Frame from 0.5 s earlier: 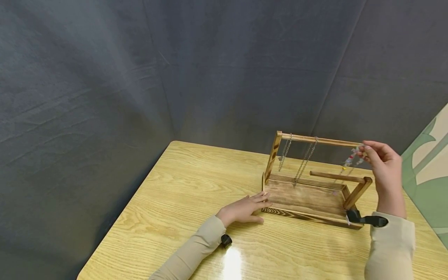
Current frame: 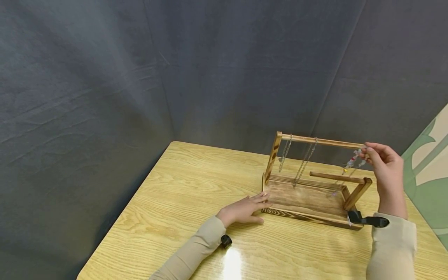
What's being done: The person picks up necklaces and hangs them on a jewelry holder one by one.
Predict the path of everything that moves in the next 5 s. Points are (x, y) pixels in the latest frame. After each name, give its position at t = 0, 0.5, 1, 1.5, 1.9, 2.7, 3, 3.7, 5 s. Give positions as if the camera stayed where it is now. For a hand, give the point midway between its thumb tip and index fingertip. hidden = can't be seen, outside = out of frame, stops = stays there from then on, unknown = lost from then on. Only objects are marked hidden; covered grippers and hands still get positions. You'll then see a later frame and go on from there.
colorful beaded necklace: (354, 162) (359, 162) (361, 163) (359, 161) (358, 160) (355, 159) (353, 158) (347, 157) (340, 159)
right hand: (372, 146) (375, 146) (376, 146) (374, 144) (373, 142) (370, 139) (369, 139) (363, 139) (353, 141)

